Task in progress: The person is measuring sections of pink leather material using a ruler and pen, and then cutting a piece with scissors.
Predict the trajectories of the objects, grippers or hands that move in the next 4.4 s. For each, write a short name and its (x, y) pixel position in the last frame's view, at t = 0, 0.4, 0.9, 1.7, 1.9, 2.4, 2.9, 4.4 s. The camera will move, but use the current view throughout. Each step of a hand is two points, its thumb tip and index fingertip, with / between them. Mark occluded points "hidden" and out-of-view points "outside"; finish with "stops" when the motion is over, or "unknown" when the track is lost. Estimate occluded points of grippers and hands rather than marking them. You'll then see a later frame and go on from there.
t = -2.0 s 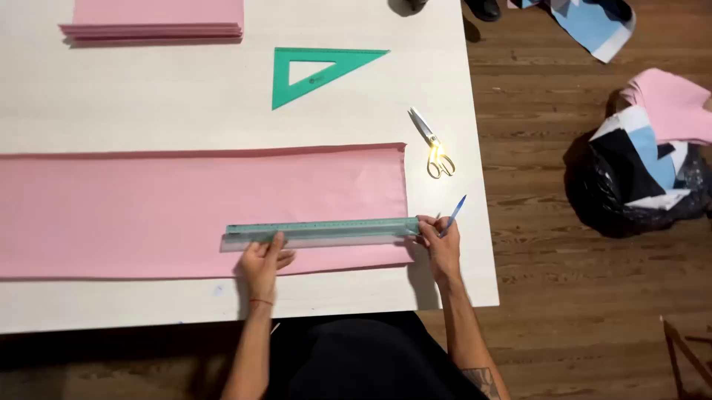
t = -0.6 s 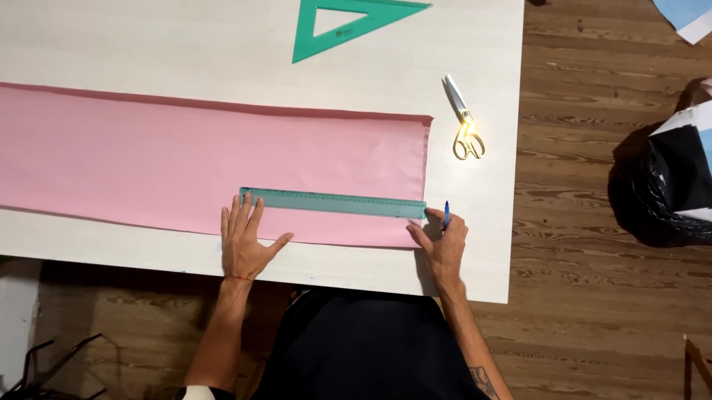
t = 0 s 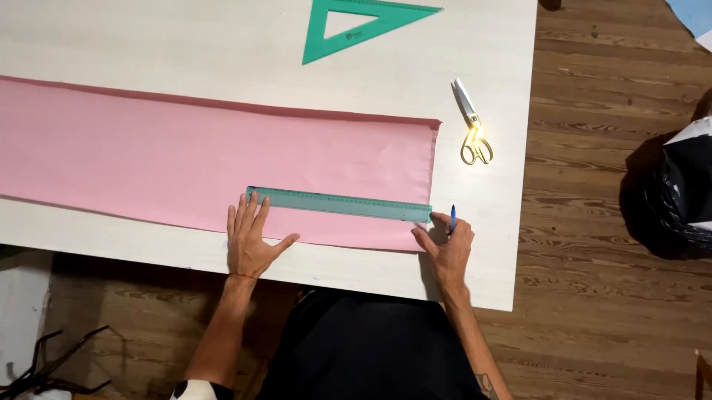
translucent green straight ruler: (339, 204) (341, 201) (341, 204) (353, 215) (353, 215) (350, 213) (358, 209) (354, 223)
blue ballpoint pen: (452, 219) (453, 218) (466, 233) (482, 242) (456, 234) (455, 234) (460, 230) (356, 283)
left hand: (298, 236)/(266, 199) (299, 235)/(267, 197) (299, 236)/(267, 197) (288, 243)/(276, 199) (284, 244)/(279, 199) (281, 243)/(277, 199) (286, 240)/(283, 196) (345, 185)/(357, 154)
right hand: (413, 232)/(437, 215) (413, 232)/(437, 215) (432, 230)/(443, 227) (474, 256)/(480, 255) (448, 248)/(456, 246) (446, 247)/(452, 247) (452, 244)/(458, 242) (332, 277)/(358, 276)

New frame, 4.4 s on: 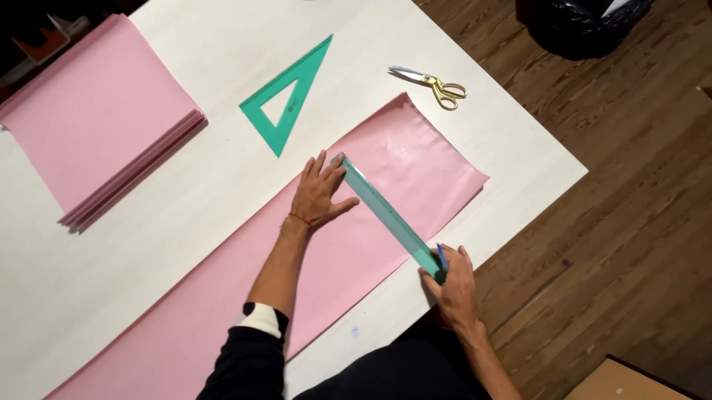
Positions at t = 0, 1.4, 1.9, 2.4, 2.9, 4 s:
left hand: (358, 203)/(344, 175) (364, 195)/(346, 156) stops

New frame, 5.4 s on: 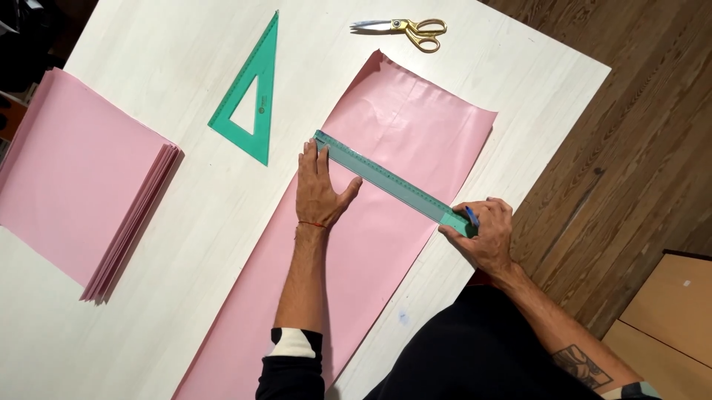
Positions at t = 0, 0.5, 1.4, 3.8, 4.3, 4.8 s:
translucent green straight ruler: (394, 184) (390, 188) outside hidden hidden hidden
blue ballpoint pen: (472, 218) (469, 219) (481, 183) hidden hidden (272, 284)
left hand: (362, 179)/(324, 147) (359, 180)/(322, 148) (350, 201)/(325, 184) outside outside outside
right hand: (439, 232)/(457, 214) (436, 233)/(456, 216) (458, 216)/(470, 190) unknown

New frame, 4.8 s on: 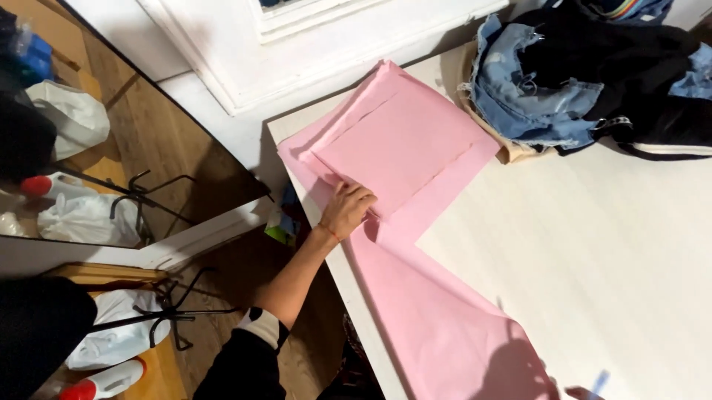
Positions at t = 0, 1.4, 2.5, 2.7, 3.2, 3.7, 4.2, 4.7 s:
blue ballpoint pen: (599, 384) outside outside outside outside outside outside outside
long pink leather strip: (451, 328) outside outside outside outside outside outside outside
left hand: (368, 205)/(373, 202) (552, 299)/(554, 303) outside outside outside outside outside outside
right hand: (561, 377)/(583, 381) outside outside outside outside outside outside outside

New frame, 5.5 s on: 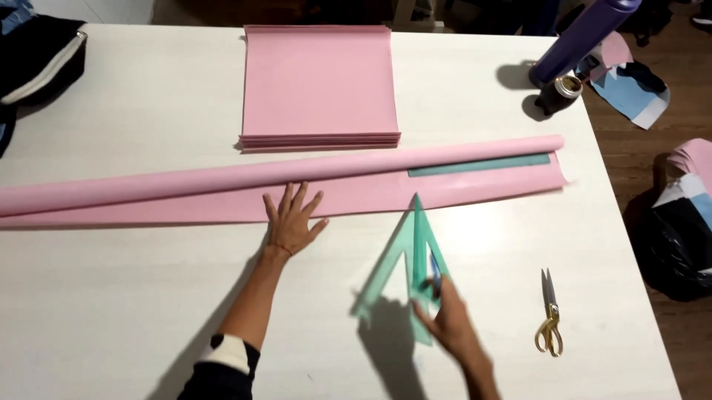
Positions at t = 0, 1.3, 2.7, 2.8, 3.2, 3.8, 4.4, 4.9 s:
blue ballpoint pen: (435, 272) hidden (98, 371) (111, 366) (176, 337) (161, 357) (157, 372) (168, 371)
green triangular set square: (428, 264) hidden hidden hidden hidden hidden hidden (409, 375)
pink leather piece: hidden outside outside outside (48, 398) outside outside outside
left hand: (326, 222)/(319, 193) outside outside outside outside outside outside outside
right hand: (411, 303)/(426, 286) (350, 318)/(344, 322) outside/(108, 386) outside/(120, 380) (153, 366)/(180, 347) (136, 389)/(166, 370) (128, 398)/(157, 389) (144, 386)/(168, 386)

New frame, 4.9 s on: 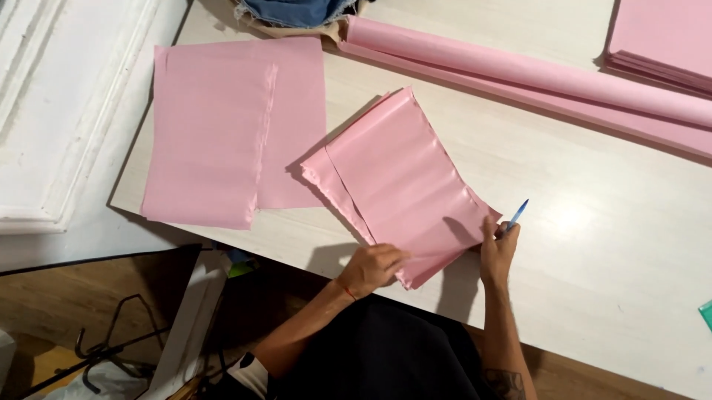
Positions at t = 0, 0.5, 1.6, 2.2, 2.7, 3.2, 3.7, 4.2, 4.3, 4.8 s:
blue ballpoint pen: (516, 216) (529, 224) (544, 207) (421, 270) (537, 302) (514, 302) (483, 299) (484, 301) (488, 298) (502, 287)
pink leather piece: (400, 183) (274, 140) (235, 163) (211, 137) stops
glossy pink leather piece: (421, 273) (419, 204) (428, 190) (406, 200) (452, 211) (433, 189) (416, 201) (424, 210) (426, 210) (419, 215)
left hand: (406, 262)/(409, 253) (196, 198)/(192, 198) (215, 255)/(221, 258) (196, 258)/(198, 267) (352, 226)/(343, 220) (472, 268)/(492, 229) (485, 235)/(488, 202) (492, 172)/(498, 131) (491, 174)/(498, 131) (490, 167)/(495, 142)
right hand: (487, 219)/(498, 228) (482, 231)/(511, 235) (498, 225)/(529, 222) (422, 289)/(423, 268) (497, 284)/(515, 281) (482, 306)/(494, 314) (482, 308)/(488, 292) (484, 310)/(490, 301) (483, 310)/(491, 298) (478, 299)/(491, 295)

